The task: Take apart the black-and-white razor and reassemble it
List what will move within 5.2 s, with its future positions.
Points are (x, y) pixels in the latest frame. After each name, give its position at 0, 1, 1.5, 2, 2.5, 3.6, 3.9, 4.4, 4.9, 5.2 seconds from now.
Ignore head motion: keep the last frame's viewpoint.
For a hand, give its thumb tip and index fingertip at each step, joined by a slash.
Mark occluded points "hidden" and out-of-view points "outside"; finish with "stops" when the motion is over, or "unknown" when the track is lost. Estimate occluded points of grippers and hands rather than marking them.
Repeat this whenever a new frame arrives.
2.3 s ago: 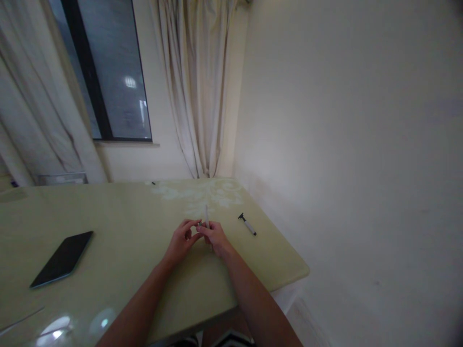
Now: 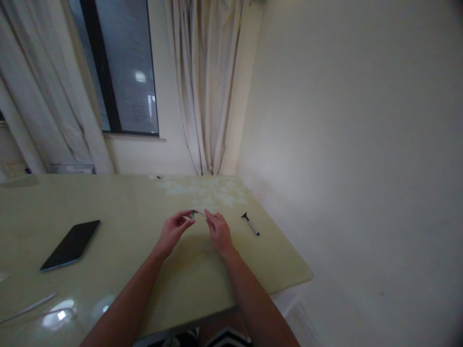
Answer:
white toothbrush with dark bristles: (205, 216) (202, 218) (204, 216) (204, 218) (206, 219) (205, 221) (207, 218) (253, 199) (260, 222) (259, 222)
razor blade cartridge: (192, 215) (190, 216) (190, 214) (189, 216) (190, 216) (191, 216) (192, 217) (203, 221) (235, 223) (235, 224)
left hand: (194, 219)/(193, 212) (193, 218)/(192, 211) (192, 218)/(191, 210) (193, 220)/(192, 212) (192, 220)/(191, 212) (194, 220)/(192, 213) (194, 221)/(193, 213) (207, 225)/(203, 219) (240, 226)/(237, 221) (238, 228)/(233, 221)
right hand: (206, 220)/(202, 209) (202, 222)/(199, 213) (202, 221)/(199, 215) (202, 222)/(201, 217) (203, 223)/(201, 219) (202, 225)/(200, 220) (202, 224)/(201, 220) (251, 204)/(247, 200) (260, 222)/(257, 219) (256, 220)/(257, 218)

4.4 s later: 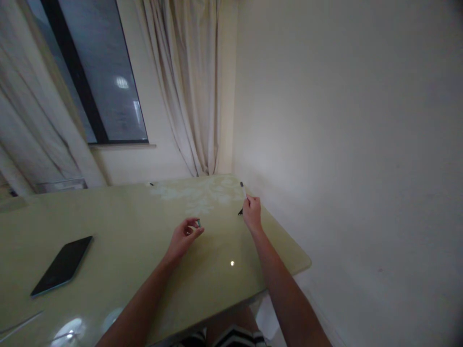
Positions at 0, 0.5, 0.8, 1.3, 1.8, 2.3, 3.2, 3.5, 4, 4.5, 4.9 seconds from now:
white toothbrush with dark bristles: (247, 196) (256, 217) (255, 218) (254, 217) (254, 217) (251, 217) (201, 226) stops
black-and-white razor handle: (242, 213) (242, 213) (242, 213) (246, 219) (193, 223) (189, 228) (189, 228) (189, 228) (189, 228) (207, 222) (215, 234)
razor blade cartridge: (198, 224) (233, 221) (233, 222) (196, 223) (176, 231) stops
razor blade cartridge: (239, 212) (239, 212) (239, 212) (238, 213) (188, 217) (186, 217) (186, 217) (186, 217) (186, 217) (210, 206) (205, 228)
left hand: (203, 228)/(200, 221) (238, 223)/(235, 219) (236, 226)/(231, 220) (199, 225)/(197, 223) (180, 233)/(179, 229) (179, 232)/(179, 228) (179, 231)/(176, 226) (171, 223)/(171, 226) (193, 231)/(184, 240) (205, 233)/(203, 240) (206, 230)/(206, 220)
right hand: (247, 201)/(242, 197) (258, 217)/(255, 215) (254, 216)/(255, 213) (245, 219)/(245, 220) (193, 224)/(194, 223) (247, 213)/(249, 209) (200, 226)/(203, 221) (216, 218)/(216, 220) (215, 217)/(217, 226) (206, 213)/(203, 222) (211, 231)/(209, 238)

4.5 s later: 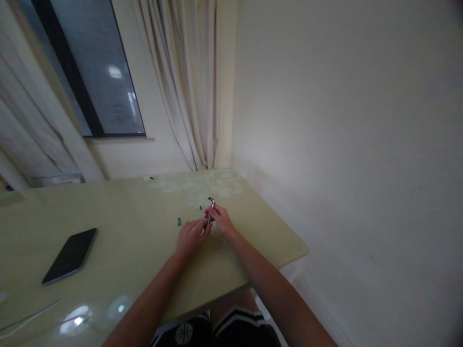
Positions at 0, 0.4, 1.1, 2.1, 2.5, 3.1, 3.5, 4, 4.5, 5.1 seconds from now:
black-and-white razor handle: (209, 214) (217, 225) (216, 230) (248, 207) (249, 209) (212, 215) (208, 219) (204, 226) (207, 217) (206, 220)
razor blade cartridge: (179, 222) (179, 222) (179, 222) (179, 222) (179, 222) (185, 218) (197, 217) (192, 224) (189, 214) (192, 216)
razor blade cartridge: (211, 199) (207, 220) (206, 225) (238, 211) stops
left hand: (207, 224)/(205, 231) (208, 221)/(208, 212) (209, 232)/(210, 220) (241, 216)/(238, 212) (234, 220)/(231, 208) (189, 220)/(187, 214) (201, 221)/(200, 212) (195, 218)/(197, 225) (190, 218)/(193, 210) (193, 220)/(196, 212)
right hand: (208, 205)/(205, 214) (213, 222)/(211, 229) (212, 224)/(216, 235) (254, 199)/(244, 209) (257, 199)/(246, 208) (199, 209)/(202, 216) (197, 219)/(195, 223) (200, 228)/(192, 218) (202, 216)/(200, 217) (200, 219)/(196, 220)

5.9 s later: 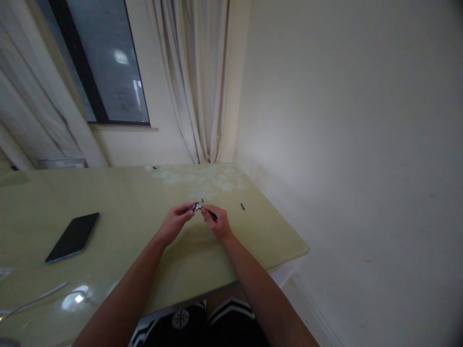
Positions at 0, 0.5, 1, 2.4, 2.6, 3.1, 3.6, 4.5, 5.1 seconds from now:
white toothbrush with dark bristles: (205, 208) (205, 208) (205, 208) (206, 211) (210, 207) (255, 204) (250, 201) (211, 211) (212, 210)
black-and-white razor handle: (208, 212) (208, 213) (208, 213) (254, 205) stops
razor blade cartridge: (195, 207) (195, 208) (195, 208) (248, 199) stops
razor blade cartridge: (243, 206) (243, 206) (243, 206) (243, 206) (243, 206) (243, 206) (226, 214) (200, 211) (199, 212)
left hand: (196, 212)/(197, 205) (197, 212)/(198, 205) (197, 212)/(197, 206) (209, 217)/(203, 224) (212, 213)/(209, 222) (241, 210)/(238, 203) (226, 217)/(223, 213) (201, 213)/(198, 207) (201, 213)/(197, 207)
right hand: (202, 211)/(198, 209) (201, 212)/(196, 210) (200, 212)/(196, 211) (249, 203)/(251, 205) (245, 199)/(245, 203) (258, 195)/(251, 206) (245, 197)/(246, 206) (202, 210)/(205, 217) (201, 211)/(201, 216)

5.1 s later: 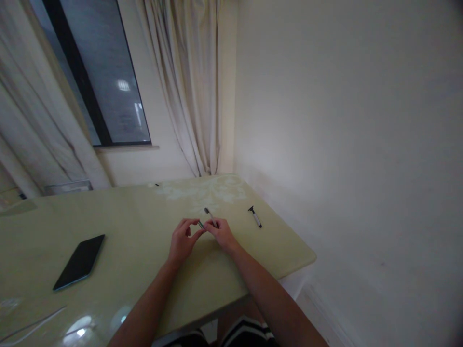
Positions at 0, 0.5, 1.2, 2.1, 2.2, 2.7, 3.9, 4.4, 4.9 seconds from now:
white toothbrush with dark bristles: (215, 223) (219, 219) (218, 220) (208, 221) (209, 226) stops
razor blade cartridge: (202, 226) (205, 224) (205, 229) (193, 220) stops
left hand: (204, 227)/(200, 221) (204, 227)/(202, 223) (205, 232)/(206, 224) (196, 224)/(192, 216) stops

